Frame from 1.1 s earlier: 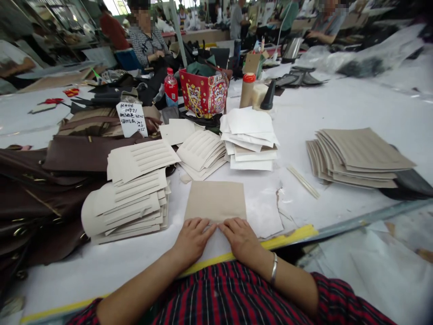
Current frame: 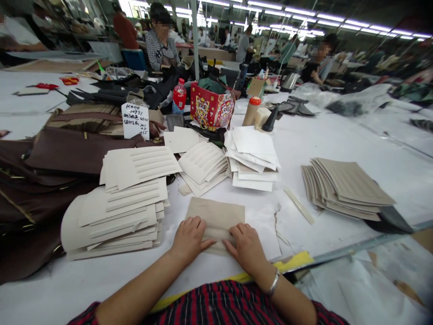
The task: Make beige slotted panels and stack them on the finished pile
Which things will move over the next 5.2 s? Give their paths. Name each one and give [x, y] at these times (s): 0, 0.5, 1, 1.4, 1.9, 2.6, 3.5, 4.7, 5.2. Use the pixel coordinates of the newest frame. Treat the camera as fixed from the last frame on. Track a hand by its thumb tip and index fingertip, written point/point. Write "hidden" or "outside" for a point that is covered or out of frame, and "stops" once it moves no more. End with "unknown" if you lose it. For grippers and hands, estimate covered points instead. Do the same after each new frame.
beige panel: [215, 226] [214, 224] [216, 224] [215, 226] [217, 225] [212, 229] [221, 229] [217, 236] [218, 235]
flat cream creasing stick: [298, 205] [298, 205] [298, 205] [298, 205] [298, 205] [298, 205] [294, 199] [218, 185] [222, 195]
left hand: [216, 238]/[209, 228] [214, 221]/[213, 215] [216, 214]/[217, 206] [206, 213]/[205, 201] [205, 214]/[206, 202] [206, 277]/[202, 241] [221, 238]/[217, 217] [233, 270]/[235, 233] [232, 269]/[234, 233]
right hand: [226, 238]/[227, 232] [227, 222]/[226, 216] [223, 211]/[219, 205] [228, 212]/[220, 205] [246, 211]/[235, 206] [223, 243]/[230, 220] [305, 206]/[302, 202] [210, 186]/[211, 197] [214, 205]/[219, 208]

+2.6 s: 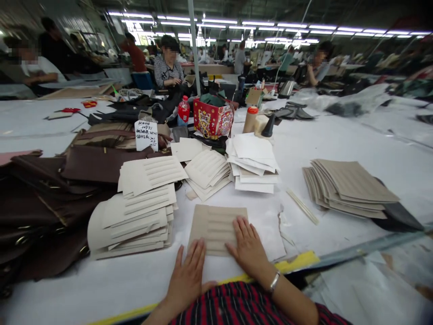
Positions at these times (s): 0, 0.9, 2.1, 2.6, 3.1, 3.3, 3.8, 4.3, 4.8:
beige panel: [218, 230] [226, 229] [222, 236] [223, 235] [227, 233] [228, 231] [226, 225] stops
flat cream creasing stick: [302, 206] [296, 200] [221, 189] [225, 198] [262, 204] [268, 223] [270, 228] [223, 202] [264, 255]
left hand: [214, 275]/[208, 241] [226, 237]/[221, 219] [238, 266]/[239, 233] [238, 266]/[238, 233] [246, 255]/[242, 228] [249, 254]/[243, 228] [219, 250]/[219, 226] [216, 245]/[210, 219] [220, 237]/[215, 216]
right hand: [229, 243]/[234, 221] [306, 205]/[304, 202] [214, 189]/[215, 200] [218, 206]/[223, 210] [255, 203]/[255, 211] [256, 223]/[257, 231] [260, 225]/[258, 227] [213, 204]/[211, 207] [251, 249]/[249, 254]

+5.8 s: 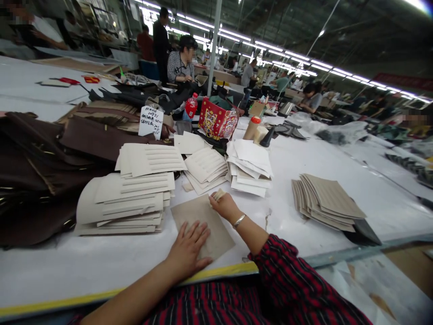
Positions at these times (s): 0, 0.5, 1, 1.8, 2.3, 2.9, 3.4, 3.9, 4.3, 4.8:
beige panel: [202, 229] [206, 231] [209, 232] [209, 230] [210, 231] [207, 232] [209, 231] [211, 232] [214, 232] [215, 232]
flat cream creasing stick: [218, 196] [216, 193] [218, 191] [214, 204] [213, 202] [219, 227] [218, 233] [215, 233] [212, 228] [205, 231]
left hand: [211, 261]/[211, 233] [210, 262]/[212, 233] [210, 263]/[211, 233] [206, 267]/[207, 231] [203, 267]/[201, 227] [203, 267]/[201, 227] [201, 267]/[196, 222] [190, 261]/[189, 219] [191, 262]/[191, 218] [192, 262]/[190, 215]
right hand: [212, 201]/[212, 206] [211, 199]/[212, 205] [212, 194]/[214, 198] [208, 209]/[209, 211] [209, 210]/[209, 214] [209, 225]/[211, 230] [208, 231]/[210, 238] [202, 231]/[203, 236] [200, 228]/[201, 235] [195, 233]/[196, 238]

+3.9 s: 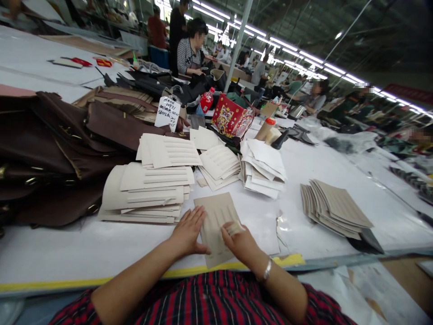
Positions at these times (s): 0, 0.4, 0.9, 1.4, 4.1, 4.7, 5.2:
beige panel: [219, 227] [221, 228] [222, 228] [223, 228] [349, 204] stops
beige panel: hidden hidden hidden hidden hidden [275, 150] [268, 159]
flat cream creasing stick: [233, 229] [231, 225] [224, 226] [220, 218] [290, 207] hidden hidden
off-white ribbed backing card: [175, 152] [175, 152] [175, 152] [175, 152] [176, 152] [209, 188] [241, 223]
left hand: [207, 254]/[205, 214] [207, 254]/[207, 213] [208, 255]/[206, 210] [206, 252]/[205, 208] [204, 161]/[200, 152] unknown
right hand: [221, 226]/[221, 231] [219, 224]/[219, 230] [214, 227]/[214, 233] [209, 220]/[209, 226] [286, 216]/[289, 210] [268, 162]/[266, 159] [272, 158]/[271, 163]

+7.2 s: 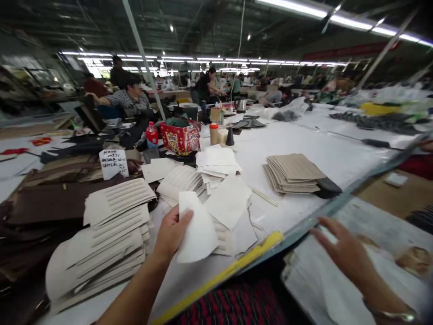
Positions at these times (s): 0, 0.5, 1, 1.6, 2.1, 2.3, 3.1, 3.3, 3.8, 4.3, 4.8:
beige panel: [196, 228] [225, 227] [213, 257] [173, 278] [186, 260] [204, 250] [204, 233] stops
off-white ribbed backing card: [213, 238] [198, 236] [196, 233] [196, 233] [196, 233] hidden hidden hidden hidden hidden hidden
white sheet: [229, 200] [229, 200] [229, 200] [230, 193] [240, 192] stops
left hand: [194, 213]/[193, 206] [204, 261]/[201, 243] [191, 232]/[185, 212] [149, 289]/[152, 278] [179, 284]/[186, 271] [187, 244]/[193, 242] [193, 235]/[189, 231] [193, 237]/[188, 231] [193, 236]/[189, 231] [193, 237]/[189, 232] [183, 244]/[183, 233]
right hand: [317, 243]/[322, 224] [236, 222]/[231, 216] [215, 233]/[211, 231] [230, 217]/[230, 208] [229, 233]/[215, 225] [228, 258]/[210, 244] [232, 239]/[233, 240] [233, 245]/[234, 243] stops

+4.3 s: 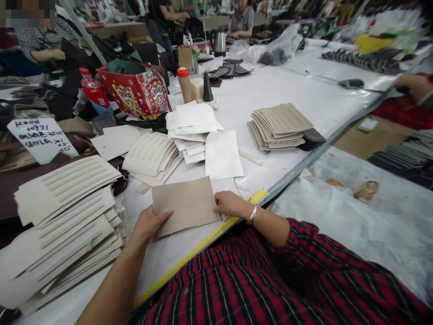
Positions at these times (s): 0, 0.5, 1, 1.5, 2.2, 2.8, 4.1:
beige panel: [185, 206] [185, 206] [186, 206] [185, 207] [181, 208] [180, 209] [177, 214]
left hand: [172, 211]/[168, 206] [162, 220]/[162, 209] [161, 220]/[161, 208] [162, 218]/[160, 200] [210, 232]/[216, 223] [214, 218]/[213, 212] unknown
right hand: [216, 210]/[217, 207] [215, 210]/[217, 208] [215, 210]/[217, 208] [216, 210]/[217, 208] [214, 213]/[215, 212] [210, 200]/[210, 196] [205, 234]/[200, 226]

